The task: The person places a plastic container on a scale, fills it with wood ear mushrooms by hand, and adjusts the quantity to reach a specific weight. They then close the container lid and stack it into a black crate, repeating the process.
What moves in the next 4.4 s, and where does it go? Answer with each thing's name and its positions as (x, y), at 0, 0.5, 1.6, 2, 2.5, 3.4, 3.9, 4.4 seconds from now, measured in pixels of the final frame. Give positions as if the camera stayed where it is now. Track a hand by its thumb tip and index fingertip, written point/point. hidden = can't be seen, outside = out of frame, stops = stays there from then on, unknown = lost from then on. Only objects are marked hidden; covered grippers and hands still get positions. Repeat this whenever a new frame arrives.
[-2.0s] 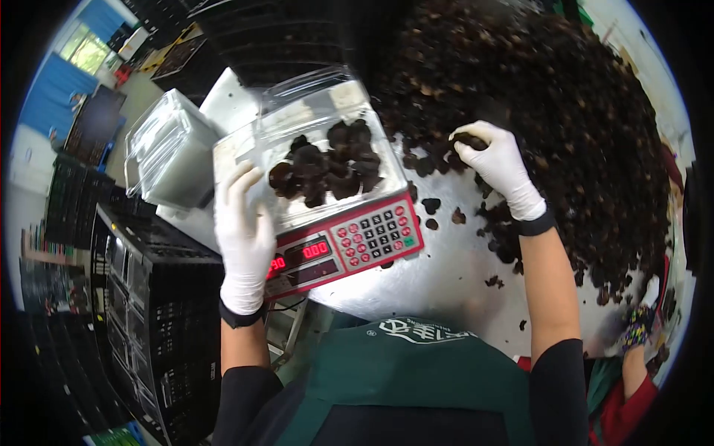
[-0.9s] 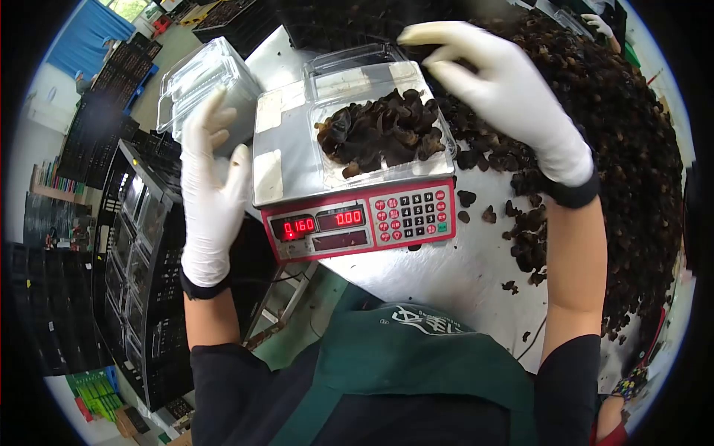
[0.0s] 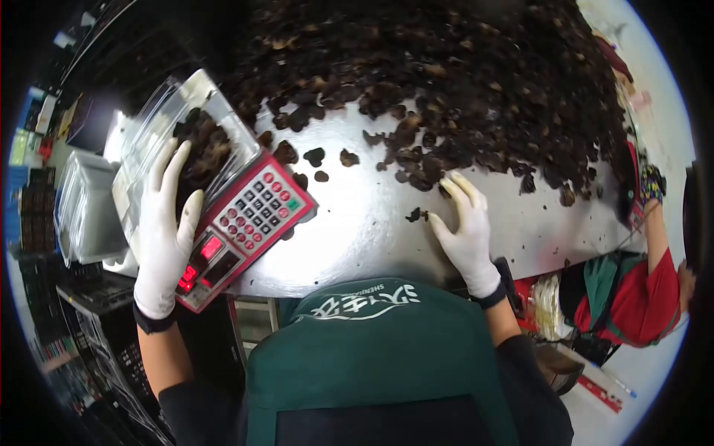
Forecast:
clear plastic clamshell container: (196, 147) (196, 147) (196, 147) (196, 147) (196, 147) (200, 146) (174, 156) (184, 159)
handful of wood ear mushrooms: (442, 187) (456, 166) (170, 179) (179, 119) (187, 129) (203, 112) (203, 112) hidden
left hand: (196, 191)/(183, 142) (114, 209)/(88, 179) (119, 198)/(104, 170) (130, 198)/(115, 167) (112, 207)/(98, 179) (127, 160)/(112, 150) (104, 181)/(89, 150) (152, 235)/(148, 205)
right hand: (436, 213)/(446, 180) (447, 162)/(445, 151) (161, 189)/(143, 178) (149, 140)/(148, 127) (163, 125)/(158, 122) (273, 118)/(259, 103) (231, 152)/(221, 140) (224, 134)/(232, 108)

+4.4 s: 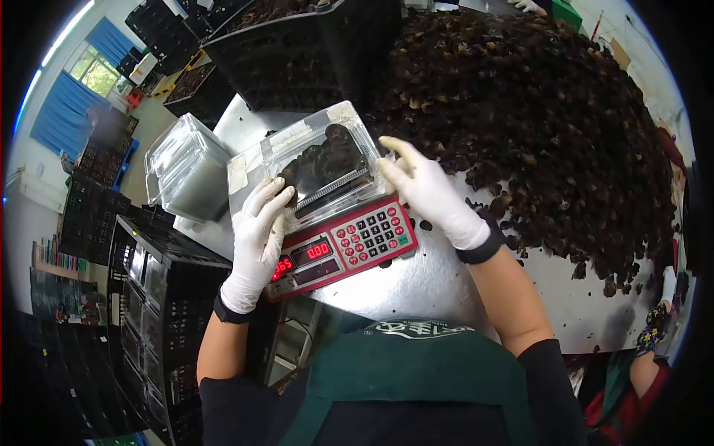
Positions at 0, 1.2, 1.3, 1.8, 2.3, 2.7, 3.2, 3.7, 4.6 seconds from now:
clear plastic clamshell container: (324, 169) (101, 286) (110, 289) (117, 268) hidden hidden hidden hidden (120, 248)
clear plastic clamshell container: hidden (173, 154) (173, 154) (173, 154) (180, 153) (198, 126) (315, 165) (314, 168) (307, 171)
handful of wood ear mushrooms: hidden hidden hidden hidden hidden hidden hidden (531, 190) (315, 169)
left hand: (281, 217)/(289, 191) (115, 310)/(107, 304) (123, 295)/(121, 284) (141, 265)/(120, 257) (171, 186)/(170, 183) (211, 181)/(214, 172) (309, 232)/(319, 196) (282, 233)/(288, 204) (311, 229)/(310, 217)
right hand: (380, 164)/(382, 146) (392, 239)/(382, 196) (438, 236)/(428, 199) (490, 286)/(486, 265) (485, 285)/(483, 271) (508, 256)/(518, 230) (508, 210)/(521, 177) (527, 183)/(530, 185) (293, 152)/(300, 156)

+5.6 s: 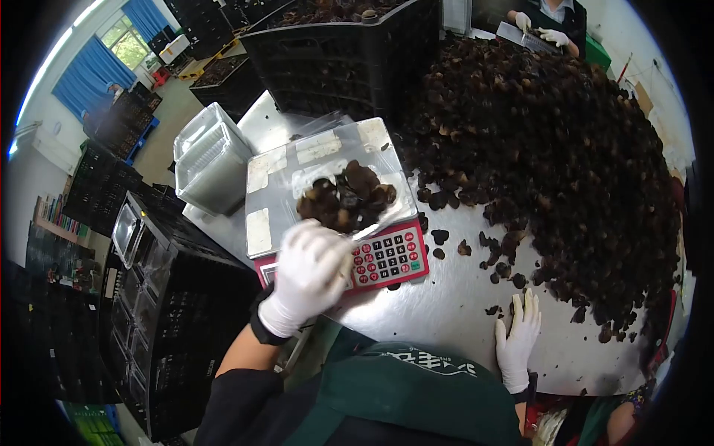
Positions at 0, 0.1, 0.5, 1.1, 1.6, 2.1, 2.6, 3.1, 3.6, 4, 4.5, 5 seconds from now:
clear plastic clamshell container: (338, 187) (349, 204) (339, 182) (337, 173) stops
handful of wood ear mushrooms: (346, 198) (356, 219) (343, 193) (338, 176) stops
brown wood ear mushroom clump: hidden hidden hidden (549, 237) (547, 244) (548, 255) (528, 281) (464, 324) (453, 343) stops
left hand: (344, 257)/(353, 245) (360, 282)/(376, 270) (325, 252)/(340, 237) (402, 318)/(416, 312) (397, 317)/(412, 314) (396, 318)/(412, 314) (407, 322)/(426, 314) (465, 338)/(476, 304) (449, 354)/(467, 329) (446, 361)/(464, 338) (448, 356)/(464, 331) (445, 354)/(464, 334)
right hand: (502, 325)/(519, 297) (500, 325)/(518, 297) (500, 322)/(516, 297) (546, 240)/(552, 228) (553, 235)/(544, 237) (553, 258)/(549, 245) (529, 293)/(541, 277) (467, 343)/(481, 327) (460, 358)/(465, 351) (456, 360)/(463, 359) (467, 353)/(473, 349) (460, 354)/(466, 351)

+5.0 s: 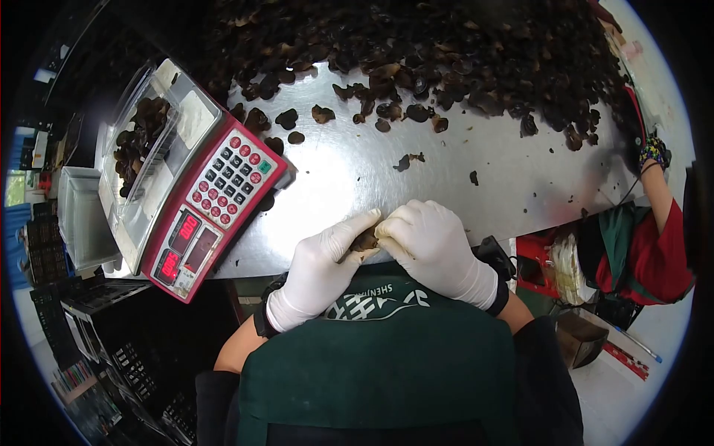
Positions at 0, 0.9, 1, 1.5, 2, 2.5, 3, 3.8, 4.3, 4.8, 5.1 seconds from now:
brown wood ear mushroom clump: (365, 240) (364, 234) (362, 229) (302, 236) (300, 236) (301, 234) (322, 190) (340, 210) (341, 206) (312, 217) (314, 220)
dark wood ear mushroom piece: hidden hidden hidden (449, 88) (397, 76) (411, 87) (343, 179) (352, 199) (354, 196) (327, 211) (328, 216)
handful of wood ear mushrooms: hidden hidden hidden hidden hidden hidden hidden hidden hidden (389, 79) (402, 67)
left hand: (368, 250)/(372, 213) (365, 246)/(371, 206) (360, 242)/(366, 201) (313, 236)/(310, 205) (316, 233)/(310, 204) (319, 239)/(317, 211) (345, 187)/(347, 169) (355, 208)/(351, 184) (352, 203)/(350, 181) (323, 218)/(325, 201) (323, 222)/(329, 205)
right hand: (384, 240)/(388, 234) (381, 227)/(387, 225) (384, 219)/(388, 217) (440, 97)/(446, 70) (383, 91)/(388, 58) (404, 92)/(405, 76) (359, 189)/(352, 168) (371, 187)/(371, 177) (378, 174)/(378, 167) (376, 88)/(381, 50) (385, 63)/(392, 60)

